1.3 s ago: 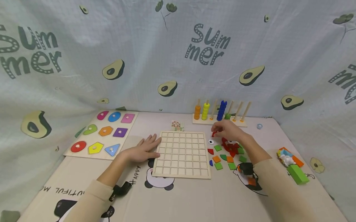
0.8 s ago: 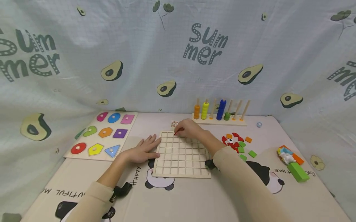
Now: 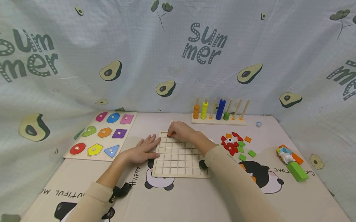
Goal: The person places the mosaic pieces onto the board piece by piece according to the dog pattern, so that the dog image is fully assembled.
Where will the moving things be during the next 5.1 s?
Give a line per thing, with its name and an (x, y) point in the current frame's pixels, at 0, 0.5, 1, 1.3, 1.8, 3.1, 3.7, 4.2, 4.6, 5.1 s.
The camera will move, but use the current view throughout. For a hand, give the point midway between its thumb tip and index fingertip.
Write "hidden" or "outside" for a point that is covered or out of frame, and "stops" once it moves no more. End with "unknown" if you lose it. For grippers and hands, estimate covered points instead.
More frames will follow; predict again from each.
orange square mosaic piece: (229, 136) (229, 136) (229, 136) (229, 136) (227, 132) (175, 134) stops
right hand: (167, 136) (186, 125) (223, 130) (226, 135) (222, 131) (170, 134) (178, 129) (220, 124) (232, 130) (231, 134)

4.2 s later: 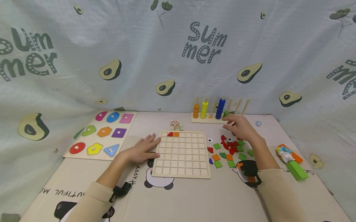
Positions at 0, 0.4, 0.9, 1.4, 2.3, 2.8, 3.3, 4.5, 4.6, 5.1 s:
red quarter-circle mosaic piece: (235, 133) (235, 133) (235, 133) (215, 124) (182, 134) stops
red quarter-circle mosaic piece: (223, 138) (223, 138) (223, 138) (223, 138) (223, 138) (223, 138) hidden (224, 137) (224, 137) (196, 127)
right hand: (219, 124) (231, 129) (230, 133) (212, 123) (178, 132) (179, 134) (201, 127) (221, 138) (221, 137) (194, 126)

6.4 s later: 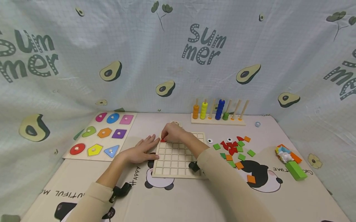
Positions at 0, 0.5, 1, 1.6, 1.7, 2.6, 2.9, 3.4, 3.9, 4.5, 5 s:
white round eye mosaic piece: (210, 141) (210, 141) (210, 141) (209, 140) (209, 140) (174, 132) (170, 138) stops
right hand: (161, 139) (176, 130) (204, 136) (207, 141) (207, 139) (171, 131) (167, 136) (167, 138) (167, 138) (207, 132) (219, 142)

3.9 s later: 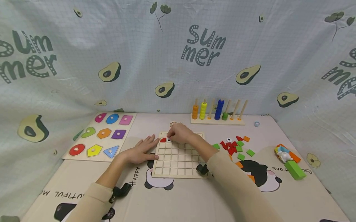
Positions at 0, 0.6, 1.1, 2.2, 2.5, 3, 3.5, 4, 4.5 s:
red triangle mosaic piece: (222, 143) (222, 143) (222, 143) (204, 131) (181, 133) (175, 140) stops
right hand: (166, 138) (206, 132) (219, 143) (201, 131) (179, 134) (172, 140) (173, 141) (180, 132) (220, 131)

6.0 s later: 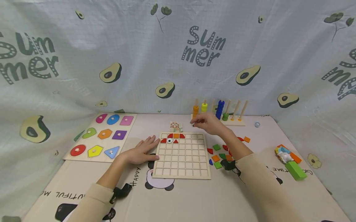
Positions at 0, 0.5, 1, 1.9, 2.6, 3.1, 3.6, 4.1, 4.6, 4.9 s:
white round eye mosaic piece: (193, 125) (182, 140) stops
red quarter-circle mosaic piece: (240, 139) (240, 139) (240, 139) hidden (239, 136) (238, 134) (218, 129) (190, 137) (188, 141) (189, 142)
right hand: (190, 125) (179, 139) (179, 140) (212, 130) (235, 138) (233, 137) (214, 127) (186, 136) (184, 140) (184, 141)

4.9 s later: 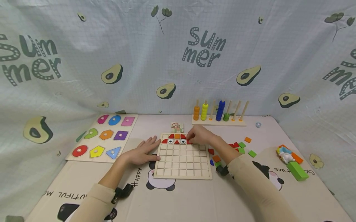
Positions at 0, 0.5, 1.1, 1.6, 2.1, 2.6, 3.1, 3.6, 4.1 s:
green square mosaic piece: (242, 145) (242, 145) (242, 145) (242, 144) (241, 142) (214, 133) (173, 140) (164, 145) (164, 145)
right hand: (185, 141) (193, 137) (233, 138) (238, 144) (238, 140) (212, 133) (171, 141) (162, 147) (162, 146)

